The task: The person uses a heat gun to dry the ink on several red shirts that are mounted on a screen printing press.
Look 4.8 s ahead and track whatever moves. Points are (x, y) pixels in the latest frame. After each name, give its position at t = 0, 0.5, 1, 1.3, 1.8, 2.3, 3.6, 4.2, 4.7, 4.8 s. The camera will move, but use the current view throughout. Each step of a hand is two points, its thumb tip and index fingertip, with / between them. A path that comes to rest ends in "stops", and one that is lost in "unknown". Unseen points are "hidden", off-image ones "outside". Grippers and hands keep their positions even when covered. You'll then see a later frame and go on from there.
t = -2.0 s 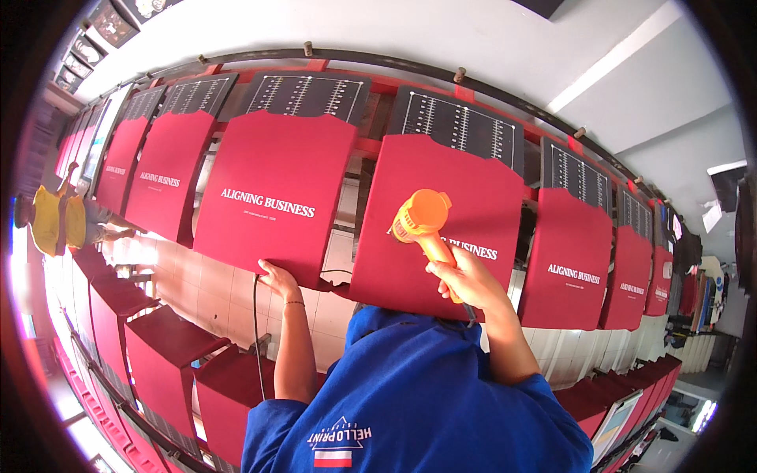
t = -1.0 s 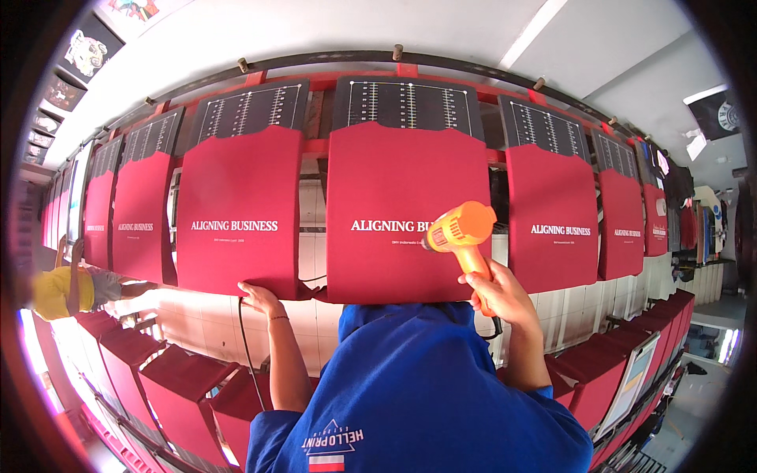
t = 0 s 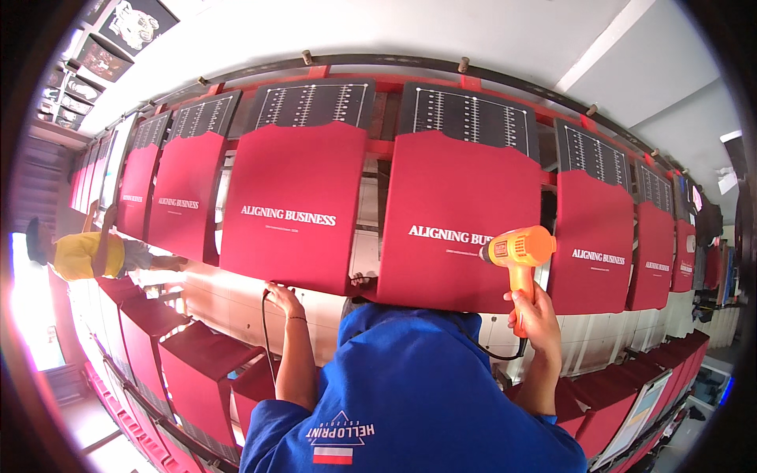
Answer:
orange heat gun: (519, 254) (329, 211) (325, 207) (324, 212) (315, 213) (298, 206) (257, 202) (248, 197) (240, 195) (235, 197)
left hand: (262, 283)/(271, 280) (189, 263)/(203, 263) (179, 243)/(194, 248) (186, 245)/(197, 250) (191, 251)/(195, 249) (186, 248)/(194, 250) (184, 247)/(196, 252) (184, 247)/(190, 249) (183, 246)/(196, 251) (184, 246)/(196, 252)
right hand: (514, 291)/(511, 284) (324, 252)/(334, 250) (311, 246)/(321, 244) (311, 248)/(320, 246) (304, 248)/(315, 246) (288, 242)/(301, 240) (252, 236)/(266, 239) (243, 232)/(256, 235) (236, 229)/(248, 229) (233, 228)/(244, 227)

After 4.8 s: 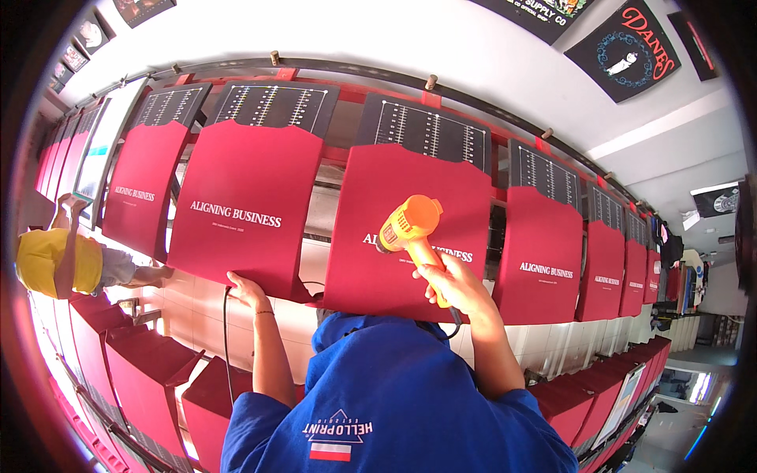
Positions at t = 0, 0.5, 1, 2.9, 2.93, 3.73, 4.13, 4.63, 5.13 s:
orange heat gun: (412, 229) (397, 226) (384, 222) (263, 191) (265, 192) (273, 220) (265, 215) (249, 210) (235, 204)
left hand: (227, 271)/(237, 277) (228, 272)/(234, 278) (227, 270)/(230, 275) (129, 247)/(141, 249) (130, 245)/(142, 248) (130, 238)/(142, 250) (134, 238)/(143, 251) (133, 237)/(142, 248) (141, 242)/(142, 243)
right hand: (420, 267)/(417, 265) (405, 266)/(405, 263) (390, 265)/(391, 259) (251, 229)/(263, 228) (251, 230)/(264, 229) (261, 254)/(269, 254) (253, 249)/(263, 250) (239, 246)/(251, 246) (226, 242)/(238, 244)

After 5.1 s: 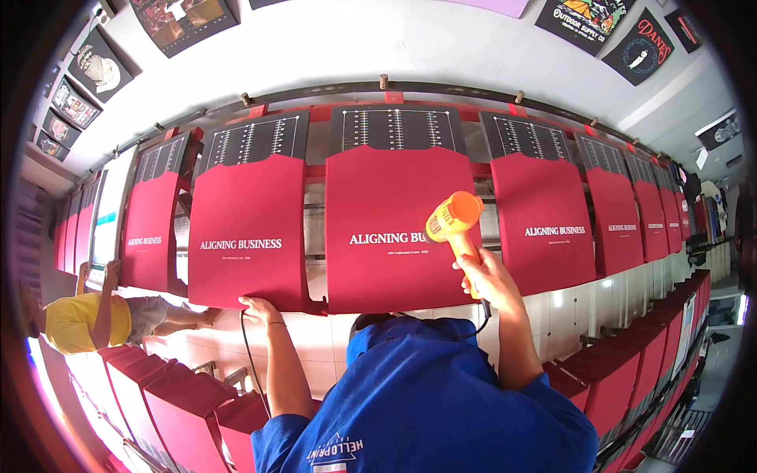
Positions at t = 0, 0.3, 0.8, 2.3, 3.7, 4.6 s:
orange heat gun: (455, 225) (453, 224) (432, 226) (370, 222) (478, 224) (460, 244)
right hand: (462, 260)/(461, 261) (456, 261)/(455, 261) (436, 260)/(437, 265) (378, 257)/(384, 261) (477, 252)/(475, 255) (460, 280)/(458, 277)

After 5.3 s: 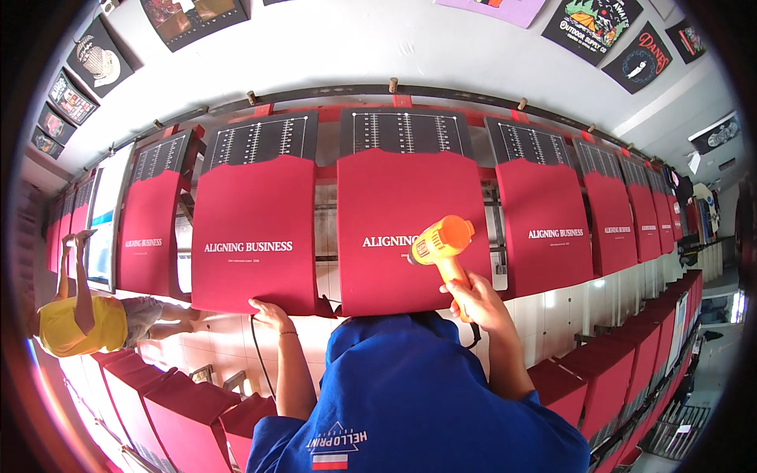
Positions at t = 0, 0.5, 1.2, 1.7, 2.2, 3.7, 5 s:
orange heat gun: (444, 248) (438, 242) (325, 229) (263, 225) (270, 240) (254, 239) (225, 236)
left hand: (259, 304)/(252, 303) (249, 304)/(257, 312) (168, 324)/(176, 327) (143, 299)/(156, 299) (147, 290)/(159, 305) (147, 288)/(150, 303) (149, 290)/(147, 300)
right hand: (450, 283)/(448, 287) (451, 277)/(448, 276) (345, 282)/(344, 268) (259, 269)/(269, 275) (267, 282)/(273, 289) (254, 282)/(262, 285) (228, 279)/(239, 285)

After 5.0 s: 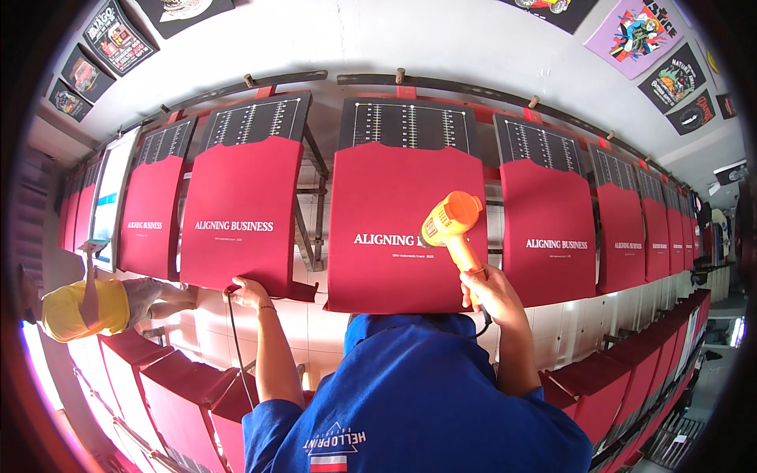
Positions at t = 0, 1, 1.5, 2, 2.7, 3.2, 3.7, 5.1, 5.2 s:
orange heat gun: (452, 226) (422, 223) (409, 222) (397, 222) (377, 219) (368, 220) (358, 221) (459, 247) (463, 249)
right hand: (462, 274)/(462, 280) (434, 273)/(436, 280) (416, 273)/(420, 279) (402, 274)/(408, 279) (388, 271)/(394, 277) (378, 270)/(388, 277) (371, 273)/(380, 279) (463, 293)/(461, 298) (466, 294)/(464, 299)

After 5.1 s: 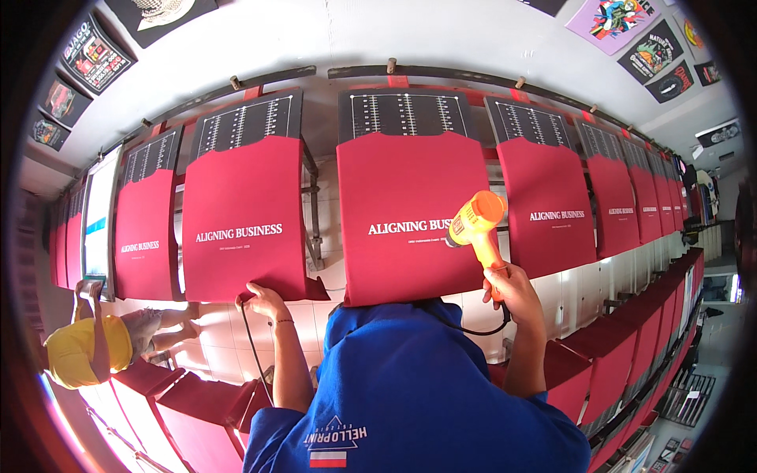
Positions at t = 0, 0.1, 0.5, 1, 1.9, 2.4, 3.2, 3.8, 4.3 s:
orange heat gun: (478, 226) (481, 227) (476, 224) (369, 218) (262, 212) (257, 215) (250, 219) (235, 220) (223, 217)
left hand: (248, 281)/(237, 298) (249, 279)/(238, 295) (247, 289)/(240, 301) (208, 329)/(204, 336) (143, 292)/(151, 300) (148, 282)/(154, 299) (162, 290)/(156, 285) (159, 290)/(152, 286) (154, 289)/(149, 294)
right hand: (487, 269)/(485, 275) (490, 269)/(488, 275) (487, 268)/(483, 274) (395, 265)/(396, 270) (257, 255)/(264, 262) (256, 259)/(263, 267) (246, 265)/(256, 269) (237, 263)/(246, 269) (227, 263)/(238, 267)

